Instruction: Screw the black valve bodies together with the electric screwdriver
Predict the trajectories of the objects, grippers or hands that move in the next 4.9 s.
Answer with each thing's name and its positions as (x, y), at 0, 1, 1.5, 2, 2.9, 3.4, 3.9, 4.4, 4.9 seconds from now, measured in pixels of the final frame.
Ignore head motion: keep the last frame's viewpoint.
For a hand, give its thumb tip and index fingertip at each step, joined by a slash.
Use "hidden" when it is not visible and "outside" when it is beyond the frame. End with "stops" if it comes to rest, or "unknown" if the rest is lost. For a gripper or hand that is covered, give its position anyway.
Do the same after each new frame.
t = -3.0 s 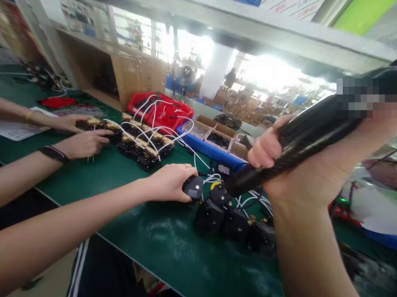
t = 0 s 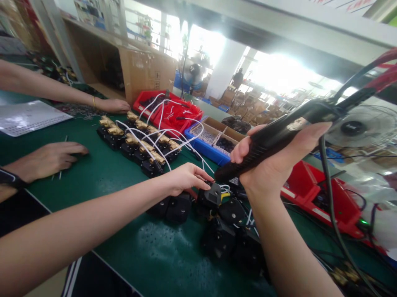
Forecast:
black electric screwdriver: (279, 139) (277, 138) (317, 155) (289, 143) (244, 123) (233, 107) (230, 111) (224, 114) (240, 125)
black valve body with white cable: (159, 206) (159, 206) (159, 206) (176, 214) (158, 203) stops
black valve body with white cable: (179, 208) (179, 208) (179, 208) (179, 208) (188, 186) (187, 188) (188, 187) (189, 187) (188, 190)
black valve body with white cable: (211, 196) (210, 196) (208, 208) (200, 223) stops
left hand: (214, 191)/(213, 184) (213, 193)/(212, 185) (207, 206)/(214, 197) (173, 230)/(189, 197) (189, 178)/(192, 172) (190, 181)/(193, 175) (190, 180)/(192, 175) (190, 180)/(191, 175) (187, 185)/(191, 177)
right hand: (343, 112)/(254, 137) (339, 114)/(248, 147) outside/(289, 159) unknown

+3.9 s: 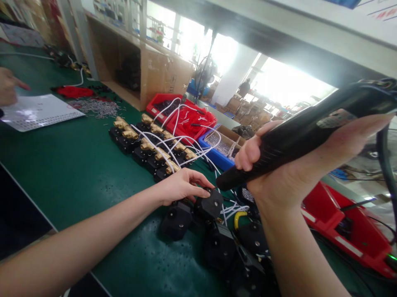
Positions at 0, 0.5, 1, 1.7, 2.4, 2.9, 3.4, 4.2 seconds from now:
black electric screwdriver: (304, 132) (298, 135) (318, 151) hidden (262, 137) (254, 133) hidden (246, 138)
black valve body with white cable: (176, 221) (176, 221) (176, 221) (180, 215) (187, 202) stops
black valve body with white cable: (209, 205) (209, 204) (208, 208) (198, 234) stops
left hand: (213, 197)/(212, 190) (213, 197)/(211, 190) (209, 203)/(211, 193) (178, 234)/(186, 197) (189, 198)/(192, 186) (191, 197)/(193, 186) (194, 197)/(197, 187) (192, 198)/(195, 189)
right hand: (391, 103)/(263, 141) (391, 112)/(255, 147) outside/(276, 156) unknown

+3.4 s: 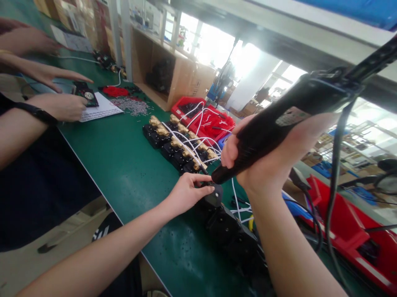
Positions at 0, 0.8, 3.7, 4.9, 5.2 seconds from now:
black electric screwdriver: (285, 124) (293, 140) (291, 232) stops
black valve body with white cable: (212, 195) (211, 196) (224, 216) hidden hidden
black valve body with white cable: hidden hidden (306, 296) outside outside
left hand: (218, 190)/(218, 183) (215, 191)/(216, 185) (229, 230)/(237, 202) outside outside
right hand: (337, 97)/(238, 138) (376, 131)/(257, 155) outside outside outside

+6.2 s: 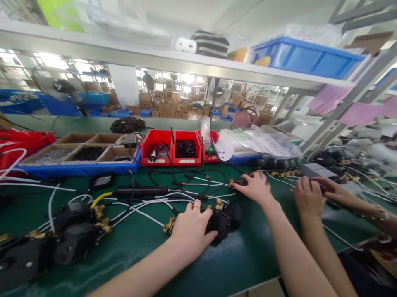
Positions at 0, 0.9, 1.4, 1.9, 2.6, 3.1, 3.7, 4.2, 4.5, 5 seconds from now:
black valve body with white cable: (202, 224) (179, 230) (180, 227) (181, 227) (176, 241) (188, 226) (210, 211) (220, 197) stops
black valve body with white cable: (218, 223) (190, 228) (191, 226) (191, 226) (190, 228) (202, 220) (225, 192) (233, 194) stops
black valve body with white cable: (233, 214) (233, 214) (233, 214) (233, 214) (233, 218) (241, 190) stops
black valve body with white cable: hidden (238, 202) (245, 191) (248, 187) (251, 189) stops
black valve body with white cable: (242, 183) (261, 189) (261, 189) (261, 189) (261, 189) (261, 189) (261, 189) (261, 189) (261, 189) hidden
left hand: (215, 231)/(212, 214) (185, 235)/(191, 212) (184, 234)/(190, 213) (187, 235)/(192, 212) (176, 250)/(185, 220) (185, 238)/(195, 211) (211, 222)/(212, 202) (224, 209)/(216, 185) (169, 258)/(171, 252) outside
right hand: (234, 184)/(241, 179) (236, 203)/(238, 193) (246, 190)/(250, 185) (243, 182)/(248, 181) (228, 225)/(231, 205) (228, 205)/(220, 188) (221, 195)/(228, 185) (233, 194)/(236, 186) (180, 217)/(182, 207) (153, 195)/(156, 191)

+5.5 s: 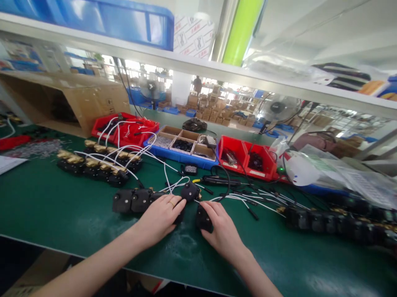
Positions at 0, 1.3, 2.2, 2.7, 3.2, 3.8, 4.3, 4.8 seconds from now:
black valve body with white cable: (123, 201) (123, 201) (123, 201) (133, 207) (200, 238) (231, 215) (245, 213) (259, 213)
black valve body with white cable: (141, 200) (141, 200) (141, 200) (144, 204) (210, 232) (240, 213) (254, 211) (271, 213)
black valve body with white cable: (156, 200) (156, 200) (156, 200) (153, 202) (223, 230) (250, 208) (262, 207) (277, 208)
black valve body with white cable: (176, 213) (177, 210) (177, 210) (161, 202) (231, 229) (258, 210) (270, 209) (287, 210)
black valve body with white cable: (190, 193) (268, 247) (268, 211) (268, 211) (268, 211) hidden hidden hidden
black valve body with white cable: (204, 218) (288, 215) (288, 215) (288, 215) (288, 215) hidden hidden hidden
left hand: (172, 223)/(189, 203) (265, 261)/(261, 229) (190, 218)/(193, 199) unknown
right hand: (209, 227)/(199, 205) (267, 268)/(269, 230) (256, 220)/(261, 203) (152, 216)/(159, 194) (221, 245)/(217, 215) (249, 220)/(247, 197) (260, 218)/(261, 197) (276, 220)/(276, 198)

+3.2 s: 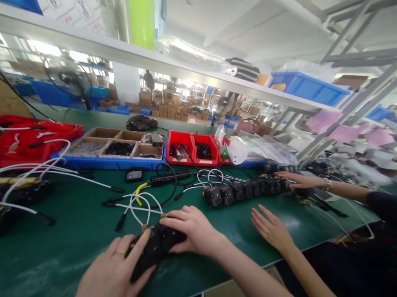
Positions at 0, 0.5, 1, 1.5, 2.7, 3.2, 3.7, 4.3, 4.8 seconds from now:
black valve body with white cable: (133, 262) (174, 216) (191, 209) (204, 204) (198, 205) (200, 205) hidden hidden hidden
black valve body with white cable: (148, 248) (184, 211) (198, 204) (213, 200) hidden hidden hidden hidden hidden
black valve body with white cable: (165, 238) (194, 202) (206, 197) (218, 193) hidden hidden hidden hidden hidden
black valve body with white cable: (178, 231) (204, 200) (215, 195) (228, 191) hidden hidden hidden hidden hidden
right hand: (167, 254)/(160, 223) (196, 214)/(192, 191) (207, 207)/(206, 187) (220, 203)/(218, 184) (191, 208)/(194, 195) (226, 200)/(232, 187) (216, 205)/(211, 191) (276, 231)/(262, 208) (278, 197)/(277, 186)

